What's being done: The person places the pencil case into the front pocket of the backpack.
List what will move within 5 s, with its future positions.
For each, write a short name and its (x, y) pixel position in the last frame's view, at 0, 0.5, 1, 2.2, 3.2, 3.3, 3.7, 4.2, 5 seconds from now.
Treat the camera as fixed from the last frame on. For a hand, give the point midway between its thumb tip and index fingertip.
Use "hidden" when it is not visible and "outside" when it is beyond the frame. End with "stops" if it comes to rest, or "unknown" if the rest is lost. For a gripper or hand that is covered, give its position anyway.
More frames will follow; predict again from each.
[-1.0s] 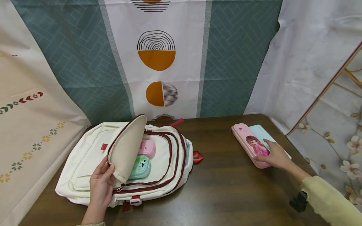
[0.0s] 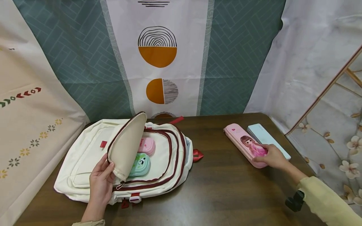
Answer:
pink pencil case with girl picture: (246, 145) (234, 144) (228, 144) (225, 143) (210, 132) (206, 134) (191, 139) (177, 146) (159, 150)
left hand: (108, 158) (109, 159) (108, 159) (108, 158) (109, 158) (109, 157) (109, 156) (108, 155) (111, 145)
right hand: (254, 154) (244, 151) (237, 150) (235, 148) (222, 137) (219, 138) (205, 143) (191, 149) (175, 150)

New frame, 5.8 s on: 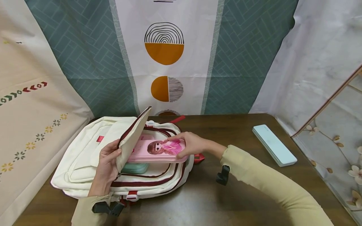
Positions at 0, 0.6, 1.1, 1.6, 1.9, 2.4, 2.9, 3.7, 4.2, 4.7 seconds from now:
pink pencil case with girl picture: (154, 150) (146, 153) (149, 149) (151, 151) (151, 151) (150, 149) (148, 149) (146, 150) (147, 150) (150, 148)
white backpack with red trim: (124, 158) (127, 160) (132, 154) stops
left hand: (119, 145) (122, 146) (127, 140) (123, 145) (122, 147) (124, 147) (125, 147) (125, 146) (123, 146) (119, 147)
right hand: (169, 150) (156, 153) (157, 150) (161, 152) (163, 152) (162, 149) (156, 148) (146, 150) (149, 148) (168, 139)

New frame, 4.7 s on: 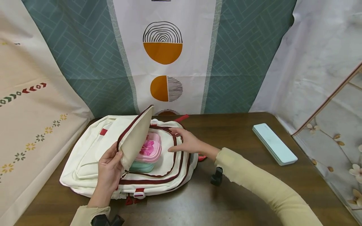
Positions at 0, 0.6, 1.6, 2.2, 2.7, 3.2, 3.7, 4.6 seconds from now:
light blue pencil case: (275, 144) (275, 144) (275, 144) (275, 144) (274, 144) (273, 144) (266, 140) (235, 129)
left hand: (118, 147) (118, 151) (119, 154) stops
right hand: (167, 139) (206, 127) (260, 131) (274, 143) (280, 151) (280, 151) (273, 147) (245, 134)

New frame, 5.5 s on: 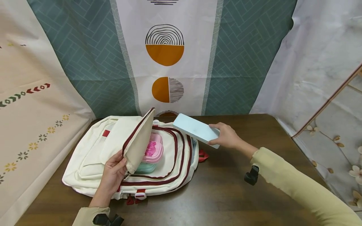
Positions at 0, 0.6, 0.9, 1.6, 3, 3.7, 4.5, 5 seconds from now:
light blue pencil case: (197, 131) (171, 136) (167, 136) (162, 135) (155, 135) (157, 135) (155, 134) (153, 134)
right hand: (207, 134) (184, 139) (180, 137) (175, 135) (159, 135) (168, 136) (163, 134) (157, 134)

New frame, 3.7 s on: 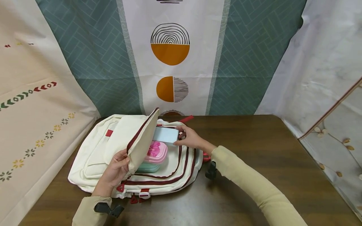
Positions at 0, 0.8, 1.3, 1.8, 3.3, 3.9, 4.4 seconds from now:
left hand: (125, 155) (126, 156) (126, 158) (126, 158) (130, 151) (149, 156) (163, 168)
right hand: (173, 136) (167, 134) (161, 134) (158, 133) (200, 130) (220, 131) (224, 134)

